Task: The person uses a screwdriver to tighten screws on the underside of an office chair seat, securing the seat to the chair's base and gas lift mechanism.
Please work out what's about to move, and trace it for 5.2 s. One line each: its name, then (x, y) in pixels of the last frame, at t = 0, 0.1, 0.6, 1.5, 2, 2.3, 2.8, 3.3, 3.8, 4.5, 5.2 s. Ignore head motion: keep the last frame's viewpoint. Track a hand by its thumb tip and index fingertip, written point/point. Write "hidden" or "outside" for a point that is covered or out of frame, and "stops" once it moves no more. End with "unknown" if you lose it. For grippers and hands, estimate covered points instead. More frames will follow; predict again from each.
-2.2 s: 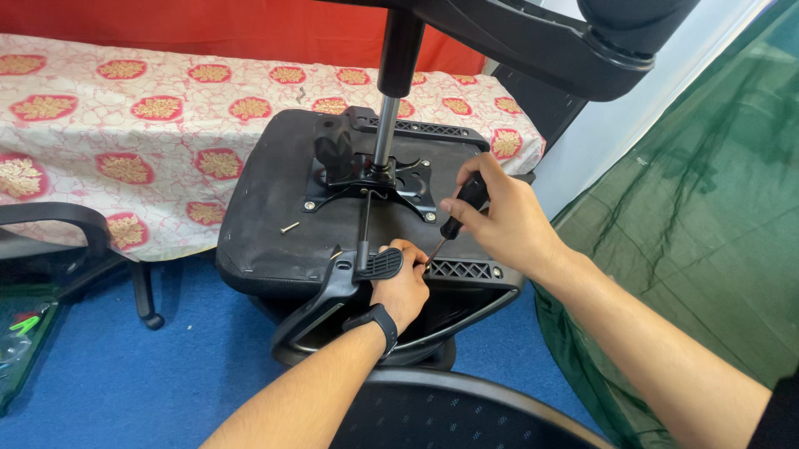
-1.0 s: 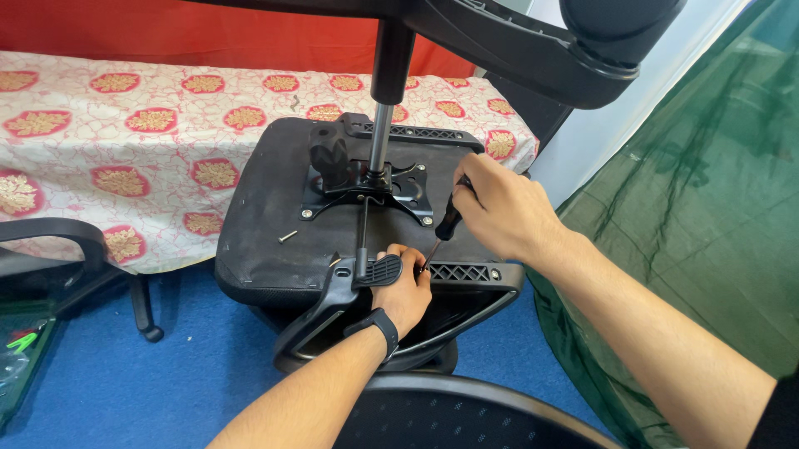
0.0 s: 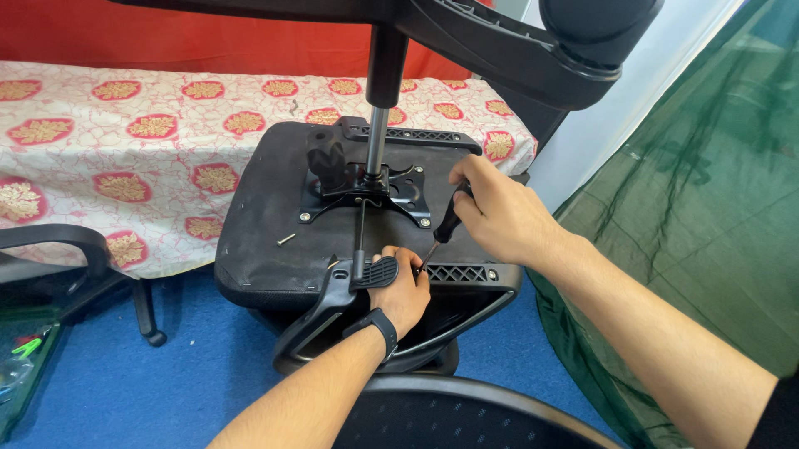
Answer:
right hand: (453, 195)/(454, 178) (442, 196)/(447, 180) (433, 206)/(442, 186) (436, 194)/(438, 183) (430, 190)/(435, 182) (440, 197)/(448, 189) (440, 200)/(441, 195) (444, 196)/(437, 182) (443, 193)/(446, 182) (431, 202)/(464, 207) (467, 180)/(436, 185)

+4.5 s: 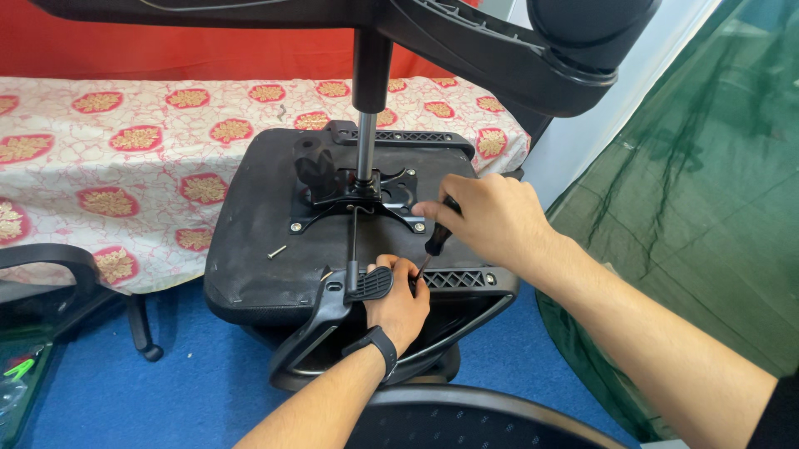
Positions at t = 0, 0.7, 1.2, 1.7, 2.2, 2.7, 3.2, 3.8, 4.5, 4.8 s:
black-handled screwdriver: (436, 242) (434, 240) (433, 242) (429, 245) (434, 244) (428, 249) (435, 241) (419, 247) stops
right hand: (422, 210)/(457, 212) (458, 185)/(426, 192) (458, 181)/(425, 195) (433, 186)/(425, 196) (442, 194)/(447, 197) (418, 197)/(454, 209) (440, 208)/(443, 182) (407, 205)/(413, 195) (412, 203)/(430, 212) (426, 194)/(419, 178)

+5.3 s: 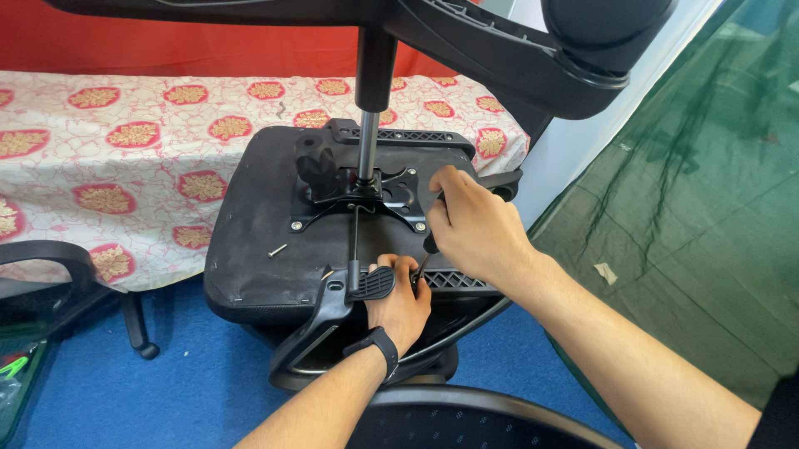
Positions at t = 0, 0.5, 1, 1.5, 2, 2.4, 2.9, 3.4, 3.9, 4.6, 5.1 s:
right hand: (433, 201)/(438, 188) (432, 197)/(428, 192) (428, 207)/(436, 188) (428, 206)/(437, 190) (428, 203)/(442, 186) (425, 198)/(451, 212) (429, 205)/(456, 219) (422, 205)/(458, 215) (422, 206)/(456, 220) (440, 199)/(444, 186) (430, 190)/(446, 203)

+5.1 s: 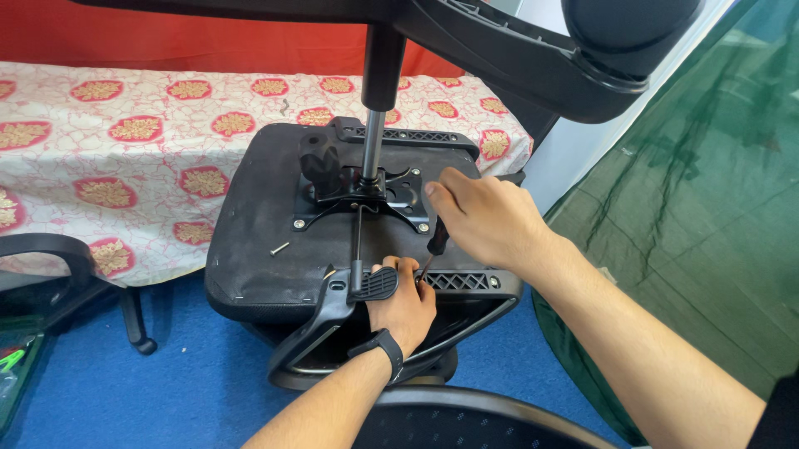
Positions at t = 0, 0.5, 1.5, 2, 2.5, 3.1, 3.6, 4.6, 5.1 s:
right hand: (438, 190)/(453, 204) (433, 204)/(455, 211) (429, 206)/(442, 202) (436, 200)/(438, 197) (442, 204)/(444, 189) (463, 202)/(472, 195) (439, 212)/(465, 216) (444, 213)/(446, 200) (452, 210)/(455, 191)

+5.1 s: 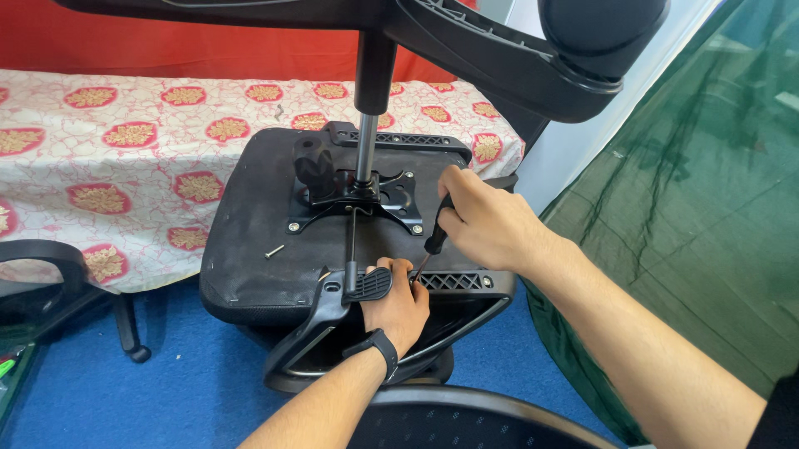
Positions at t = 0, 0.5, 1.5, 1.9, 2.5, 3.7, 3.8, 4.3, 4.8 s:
right hand: (442, 211)/(446, 192) (447, 208)/(469, 213) (423, 212)/(441, 203) (447, 207)/(452, 193) (447, 208)/(452, 189) (423, 212)/(419, 194) (420, 211)/(423, 198) (430, 204)/(431, 186) (423, 207)/(467, 215)

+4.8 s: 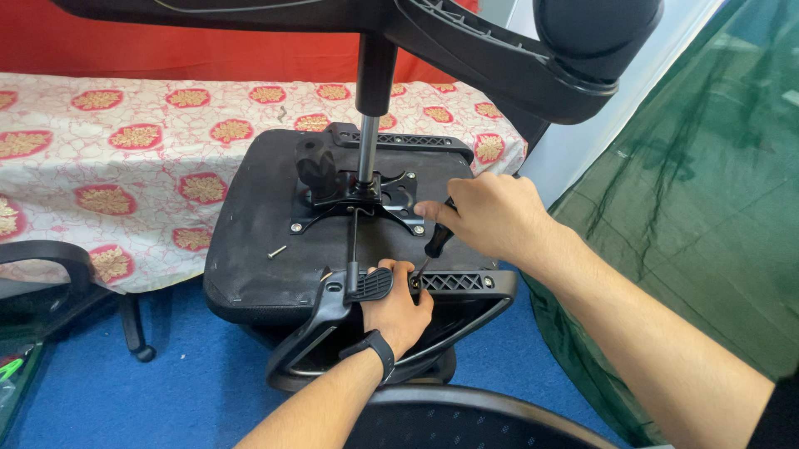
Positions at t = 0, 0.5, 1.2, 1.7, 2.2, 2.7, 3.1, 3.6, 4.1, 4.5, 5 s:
black-handled screwdriver: (436, 244) (434, 241) (435, 246) (427, 247) (432, 243) (422, 246) (435, 243) (430, 245) (431, 244) (437, 241) (478, 243)
right hand: (424, 210)/(468, 218) (422, 217)/(460, 205) (444, 206)/(436, 202) (434, 208)/(447, 207) (429, 211)/(451, 208) (424, 217)/(423, 206) (424, 211)/(451, 214) (433, 220)/(433, 210) (424, 202)/(450, 214) (440, 204)/(449, 205) (501, 207)/(505, 224)

